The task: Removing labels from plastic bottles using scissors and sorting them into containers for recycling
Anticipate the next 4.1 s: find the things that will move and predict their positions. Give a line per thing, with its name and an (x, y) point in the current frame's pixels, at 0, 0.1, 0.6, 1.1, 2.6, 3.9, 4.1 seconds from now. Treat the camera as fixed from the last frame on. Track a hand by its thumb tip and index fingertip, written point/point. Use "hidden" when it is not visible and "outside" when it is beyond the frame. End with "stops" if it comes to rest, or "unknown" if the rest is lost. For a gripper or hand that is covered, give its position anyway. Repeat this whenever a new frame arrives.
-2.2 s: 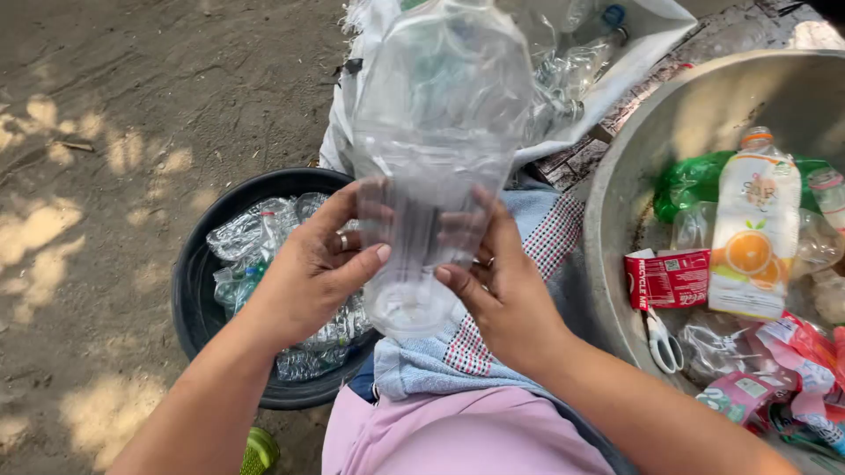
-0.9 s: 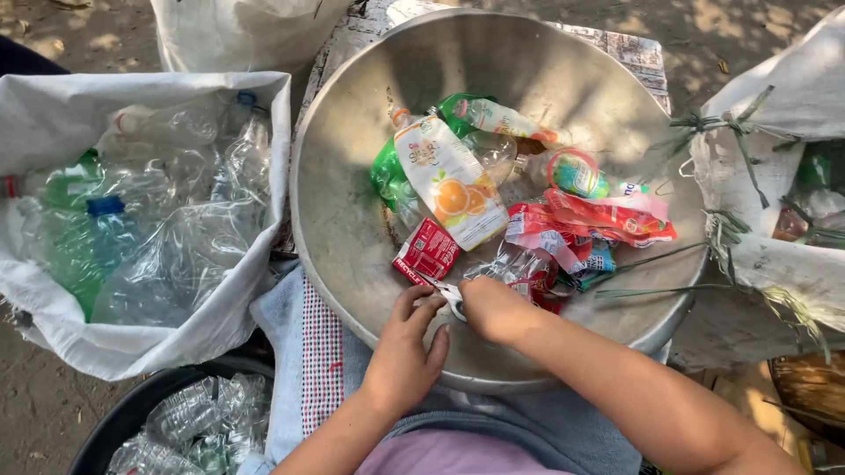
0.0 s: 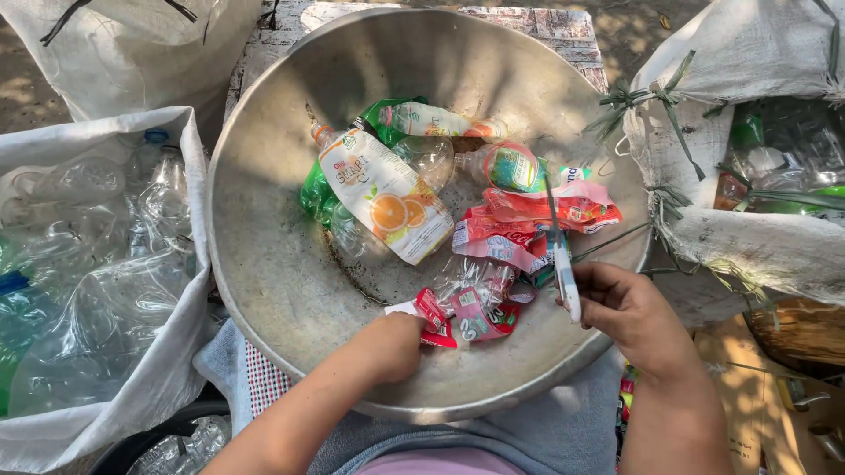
white-handled scissors: (561, 257) (575, 241) (580, 242) (595, 257) (445, 313) (446, 320) (464, 290)
clear Coca-Cola bottle with red neck ring: (494, 257) (494, 257) (494, 257) (504, 235) (401, 226) (392, 219) (327, 201)
red Coca-Cola wraparound label: (512, 243) (512, 243) (512, 243) (501, 228) (406, 242) (396, 234) (330, 210)
flat red Recycle Me label scrap: (428, 318) (429, 319) (386, 308) stops
red and pink label strip: (554, 207) (554, 207) (554, 207) (544, 150) (433, 180) stops
left hand: (418, 352)/(420, 335) (400, 336)/(408, 325) (486, 275)/(447, 251) (458, 279)/(451, 256) (421, 321)/(411, 284) (408, 309)/(395, 267) (368, 277)/(341, 255)
right hand: (568, 311)/(560, 280) (554, 287)/(551, 263) (551, 285)/(553, 244) (570, 281)/(553, 255) (448, 340)/(444, 337) (459, 348)/(436, 326) (449, 320)/(454, 310)

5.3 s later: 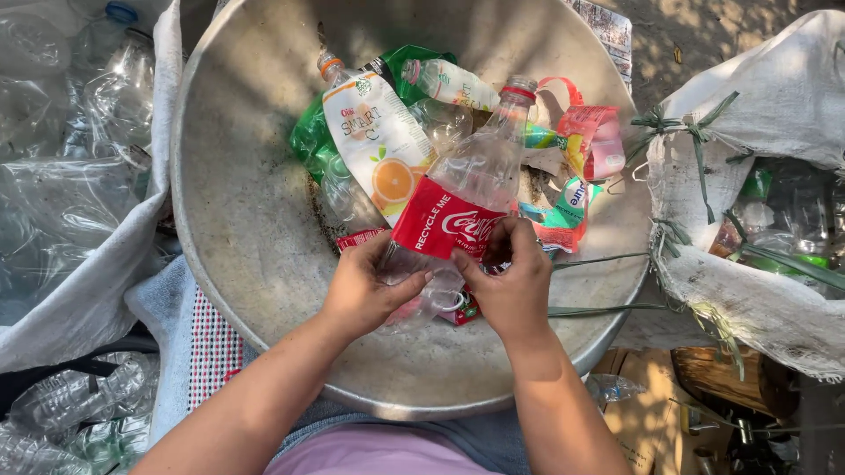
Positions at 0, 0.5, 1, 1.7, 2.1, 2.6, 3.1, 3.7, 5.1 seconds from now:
clear Coca-Cola bottle with red neck ring: (458, 205) (449, 214) (429, 206) (457, 245) (443, 212) (410, 189) (435, 251) (317, 205) (471, 176)
red Coca-Cola wraparound label: (452, 223) (445, 229) (469, 213) (458, 225) (475, 220) (491, 198) (592, 228) (653, 252) (552, 226)
left hand: (431, 278)/(415, 261) (431, 279)/(411, 270) (420, 260)/(400, 254) (410, 247)/(395, 216) (425, 295)/(421, 229) (381, 230)/(379, 203) (390, 240)/(409, 232) (303, 210)/(347, 186) (433, 277)/(422, 230)
right hand: (448, 250)/(495, 241) (490, 230)/(492, 238) (526, 223)/(521, 232) (482, 247)/(472, 222) (458, 251)/(467, 234) (521, 213)/(513, 206) (515, 244)/(515, 230) (455, 275)/(458, 246) (456, 275)/(475, 216)

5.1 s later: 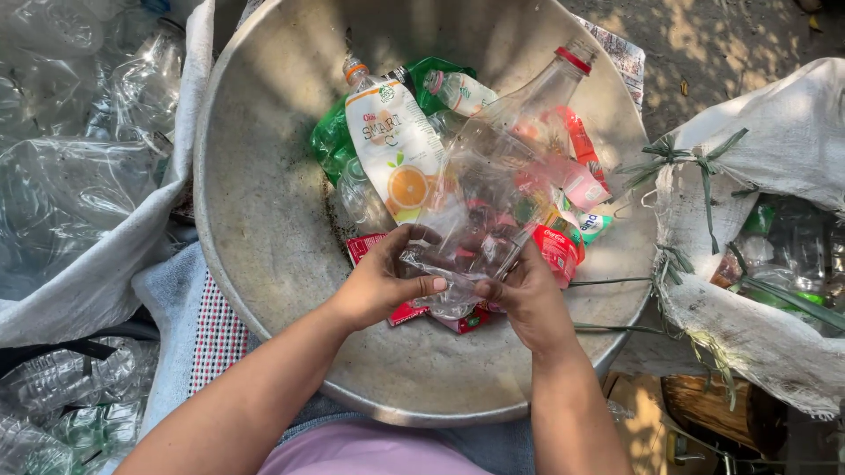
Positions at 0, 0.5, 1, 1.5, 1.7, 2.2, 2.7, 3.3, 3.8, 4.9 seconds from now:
white-handled scissors: hidden (427, 294) (427, 294) (427, 294) (427, 294) (427, 294) (427, 294) (445, 272) (535, 275) (540, 291)
clear Coca-Cola bottle with red neck ring: (491, 191) (484, 195) (464, 218) (467, 216) (373, 168) (29, 411) stops
Smart C orange drink bottle: (396, 148) (396, 148) (396, 148) (396, 148) (396, 148) (396, 148) (396, 148) (396, 148) (396, 148) (449, 122)
left hand: (447, 285)/(438, 239) (445, 279)/(433, 251) (411, 248)/(406, 217) (411, 282)/(397, 227) (276, 312)/(231, 229) outside (133, 449)/(112, 331) (444, 323)/(459, 297) (395, 203)/(406, 207) (451, 169)/(441, 187)
right hand: (470, 285)/(491, 230) (459, 279)/(481, 247) (478, 277)/(491, 253) (491, 288)/(534, 225) (412, 294)/(464, 199) outside/(12, 457) (606, 253)/(620, 181) (463, 288)/(471, 281) (541, 310)/(543, 283) (510, 327)/(518, 280)

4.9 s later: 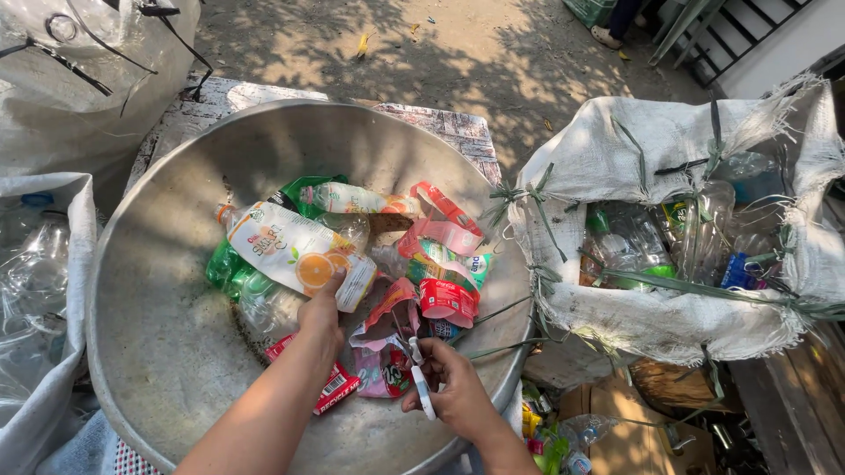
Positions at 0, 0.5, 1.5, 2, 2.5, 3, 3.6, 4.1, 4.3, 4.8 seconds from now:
white-handled scissors: (415, 365) (412, 362) (358, 412) (358, 408) (365, 395) (372, 392) (373, 385) (353, 382) stops
Smart C orange drink bottle: (298, 251) (301, 256) (234, 243) (243, 249) (248, 259) (245, 260) (163, 262) (216, 254) (279, 264) (301, 267)
left hand: (337, 273)/(338, 287) (334, 305)/(337, 304) (286, 330)/(284, 303) (290, 330)/(289, 304) (303, 343)/(294, 308) (298, 335)/(293, 305) (251, 315)/(237, 298) (284, 319)/(269, 291) (341, 323)/(327, 309) (336, 336)/(323, 308)
right hand: (410, 403)/(406, 357) (407, 406)/(404, 357) (364, 451)/(355, 439) (360, 444)/(357, 431) (373, 424)/(367, 417) (377, 417)/(373, 414) (376, 404)/(388, 401) (364, 394)/(368, 372) (349, 373)/(358, 329) (368, 370)/(371, 347)

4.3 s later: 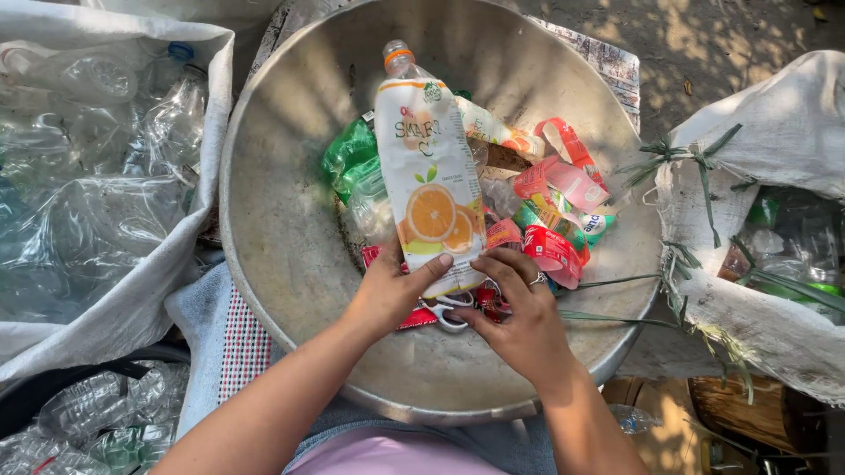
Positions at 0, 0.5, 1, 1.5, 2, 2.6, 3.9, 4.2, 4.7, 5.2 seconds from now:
Smart C orange drink bottle: (429, 178) (437, 189) (349, 165) (362, 179) (412, 195) (429, 204) (421, 160) (437, 166) (439, 164) (464, 193)
left hand: (450, 256)/(431, 237) (438, 267)/(426, 234) (392, 238)/(373, 214) (394, 259)/(379, 233) (428, 259)/(418, 238) (423, 258)/(410, 239) (438, 240)/(427, 216) (431, 251)/(430, 220) (412, 232)/(418, 201) (429, 279)/(449, 253)
right hand: (454, 309)/(474, 268) (469, 311)/(478, 288) (448, 442)/(434, 406) (447, 416)/(441, 407) (499, 400)/(479, 364) (453, 302)/(449, 254) (466, 280)/(503, 223) (504, 248)/(511, 247) (489, 265)/(496, 268) (526, 236)/(525, 245)

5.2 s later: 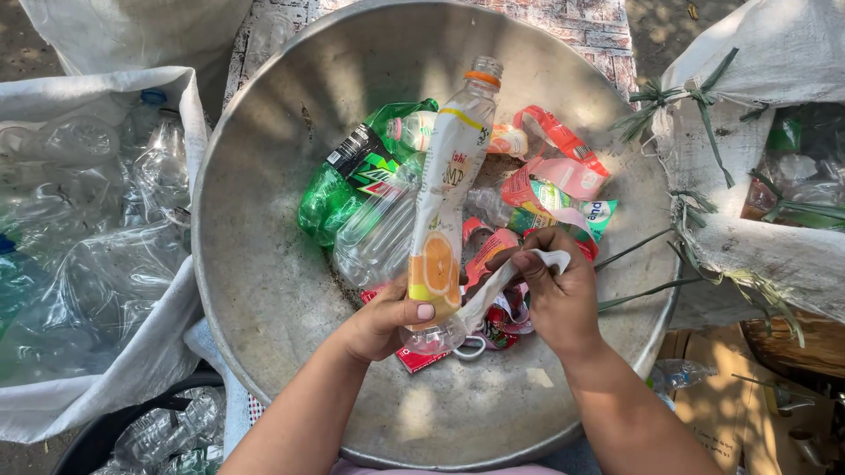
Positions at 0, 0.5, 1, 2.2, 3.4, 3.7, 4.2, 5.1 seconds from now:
Smart C orange drink bottle: (445, 211) (383, 186) (431, 187) (394, 187) (386, 205) (419, 222) (374, 211) (438, 217)
left hand: (423, 313)/(445, 273) (396, 283)/(423, 244) (429, 287)/(417, 228) (416, 275)/(395, 228) (432, 289)/(394, 223) (423, 325)/(443, 265) (386, 296)/(409, 242) (428, 304)/(417, 237)
right hand: (519, 253)/(522, 260) (441, 330)/(459, 270) (479, 266)/(475, 266) (466, 274)/(477, 258) (458, 301)/(462, 306) (513, 254)/(521, 252) (459, 313)/(471, 244) (513, 249)/(510, 245)

